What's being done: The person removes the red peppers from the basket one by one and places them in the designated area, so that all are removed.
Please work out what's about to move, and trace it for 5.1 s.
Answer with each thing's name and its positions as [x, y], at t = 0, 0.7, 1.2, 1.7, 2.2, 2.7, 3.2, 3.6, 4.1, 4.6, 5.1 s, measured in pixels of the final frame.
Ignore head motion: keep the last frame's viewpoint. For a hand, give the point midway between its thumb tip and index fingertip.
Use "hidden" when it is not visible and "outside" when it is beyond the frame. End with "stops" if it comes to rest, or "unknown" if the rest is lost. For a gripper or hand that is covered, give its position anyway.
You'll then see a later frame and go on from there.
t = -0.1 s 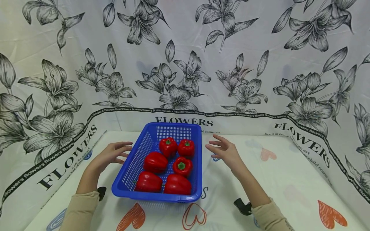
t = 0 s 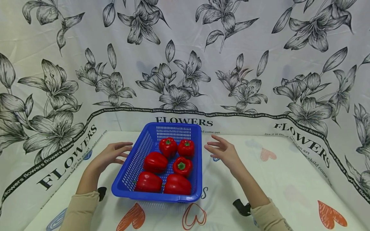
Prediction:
left hand: [126, 146] [127, 147] [127, 148] [126, 148] [126, 149] [126, 149] [124, 153] stops
right hand: [205, 141] [198, 143] [196, 144] [189, 146] [183, 147] [174, 150] [171, 153] [165, 156] [154, 162] [147, 169] [143, 174]

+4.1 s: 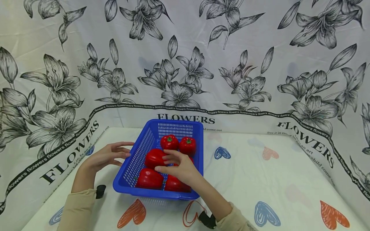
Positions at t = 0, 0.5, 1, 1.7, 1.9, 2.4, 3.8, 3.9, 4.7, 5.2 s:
right hand: [156, 159] [148, 166] [145, 171] [142, 174] [142, 174] [142, 175] [143, 179] [143, 179] [142, 180] [144, 173]

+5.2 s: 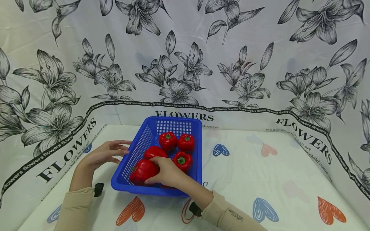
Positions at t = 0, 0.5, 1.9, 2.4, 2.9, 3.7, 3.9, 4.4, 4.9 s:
red bell pepper: [145, 173] [150, 162] hidden [199, 133] [207, 133] [214, 137] [215, 138] [218, 140] [221, 142]
right hand: [142, 171] [151, 161] unknown

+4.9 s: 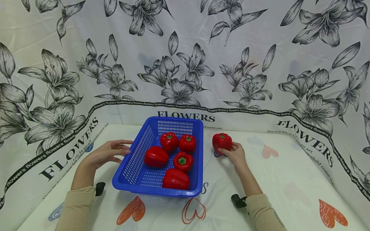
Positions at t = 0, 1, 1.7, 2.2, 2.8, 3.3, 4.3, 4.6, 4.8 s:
red bell pepper: [222, 143] [223, 145] [214, 142] [214, 142] [215, 143] [215, 143] [219, 144] [221, 145] [224, 146]
right hand: [223, 146] [224, 149] [223, 148] [219, 143] [214, 139] [213, 139] [219, 142] [223, 144] [225, 145]

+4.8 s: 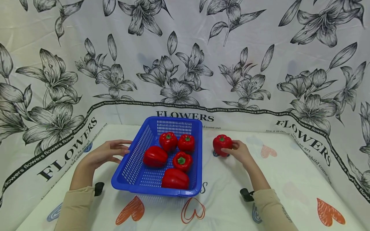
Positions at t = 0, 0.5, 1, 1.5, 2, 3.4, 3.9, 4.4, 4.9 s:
right hand: [224, 145] [227, 149] [228, 146] [228, 136] [211, 138] [171, 163] [166, 171] [164, 173] [161, 174]

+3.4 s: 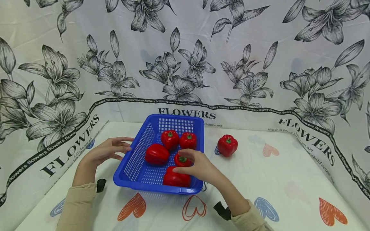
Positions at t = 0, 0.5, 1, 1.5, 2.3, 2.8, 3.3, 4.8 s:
red bell pepper: [177, 177] [177, 177] [177, 177] [173, 176] [172, 174] [172, 174] [172, 174] [169, 169]
right hand: [172, 161] [168, 168] [166, 171] [163, 172] [165, 174] [165, 174] [166, 174] [165, 163]

